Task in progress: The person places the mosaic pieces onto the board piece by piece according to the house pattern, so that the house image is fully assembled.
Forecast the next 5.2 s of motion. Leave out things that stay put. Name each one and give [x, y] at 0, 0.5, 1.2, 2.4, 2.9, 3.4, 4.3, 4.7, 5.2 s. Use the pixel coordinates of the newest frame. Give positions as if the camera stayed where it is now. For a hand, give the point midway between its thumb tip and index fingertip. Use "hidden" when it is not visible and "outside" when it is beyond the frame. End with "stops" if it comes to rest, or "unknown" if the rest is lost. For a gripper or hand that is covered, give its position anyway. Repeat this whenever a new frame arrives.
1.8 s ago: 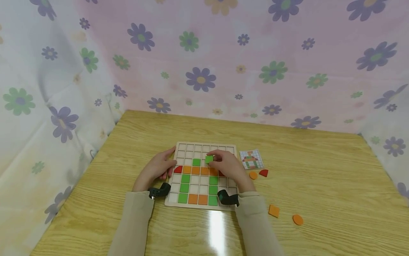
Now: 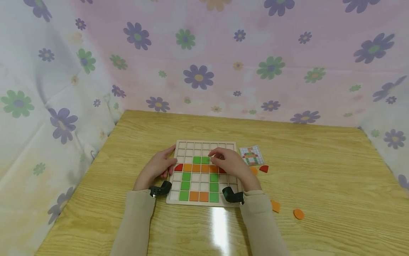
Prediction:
red quarter-circle tile: hidden hidden hidden [248, 180] [245, 171] [226, 164] [208, 164] [198, 164] [196, 161]
right hand: [213, 159] [220, 169] [234, 173] [252, 182] [243, 174] [226, 168] [209, 165] [202, 163] [199, 159]

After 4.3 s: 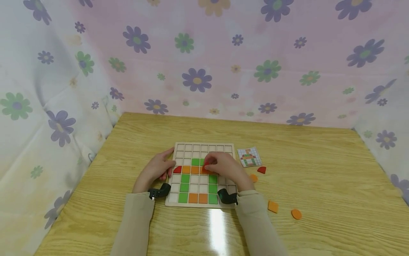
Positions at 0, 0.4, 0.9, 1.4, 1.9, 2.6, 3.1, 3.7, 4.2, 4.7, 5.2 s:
red quarter-circle tile: [207, 166] [197, 166] [194, 163] [189, 161] stops
right hand: [208, 166] [201, 164] [198, 161] [193, 159] [190, 160] [195, 159] [204, 162] [213, 160] [237, 160] [256, 164] [263, 169]

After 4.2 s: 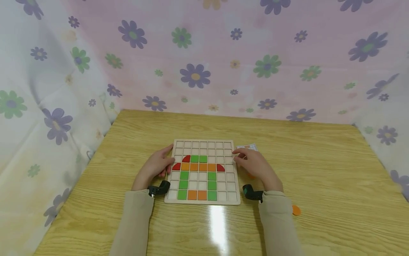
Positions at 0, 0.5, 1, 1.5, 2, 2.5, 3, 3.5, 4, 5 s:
red quarter-circle tile: [261, 166] [261, 166] [261, 166] [260, 165] [262, 165] [262, 166] [265, 164] [265, 162] [258, 160] [213, 155]
right hand: [237, 157] [256, 161] [263, 166] [264, 167] [265, 168] [266, 169] [267, 167] [267, 165] [259, 162] [215, 157]

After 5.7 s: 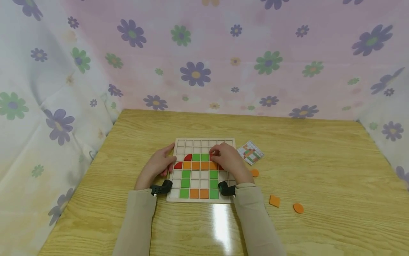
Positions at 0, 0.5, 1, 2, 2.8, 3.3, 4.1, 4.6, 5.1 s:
orange square tile: [275, 201] [275, 201] [275, 201] [275, 201] [275, 201] [275, 201] [271, 199] [265, 199] [253, 186]
right hand: [213, 157] [214, 158] [214, 158] [241, 167] [260, 179] [273, 188] [276, 201] [269, 200] [256, 187]

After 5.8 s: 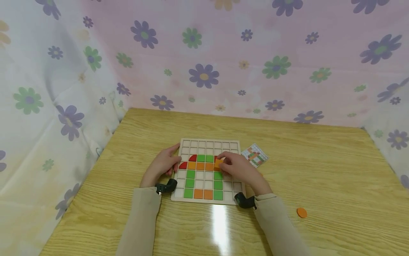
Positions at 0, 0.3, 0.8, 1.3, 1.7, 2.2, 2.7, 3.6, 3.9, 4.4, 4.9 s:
orange square tile: [219, 164] [212, 156] [210, 151] stops
right hand: [221, 163] [214, 155] [212, 149] [213, 150] [213, 150] [213, 150] [222, 159] [254, 180] [268, 188] [291, 205] [306, 217]

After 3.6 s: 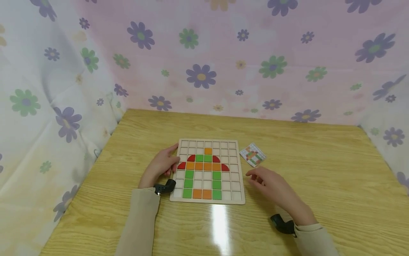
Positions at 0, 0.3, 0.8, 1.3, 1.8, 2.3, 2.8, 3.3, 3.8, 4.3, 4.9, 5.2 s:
orange round tile: [299, 211] [299, 211] [299, 211] [299, 211] [307, 211] [287, 209] [262, 191] [241, 170] [228, 160] [221, 153] [213, 145] [212, 144]
right hand: [252, 179] [266, 186] [289, 204] [303, 215] [303, 211] [286, 208] [263, 192] [242, 171] [231, 159] [223, 152] [216, 144] [214, 145]

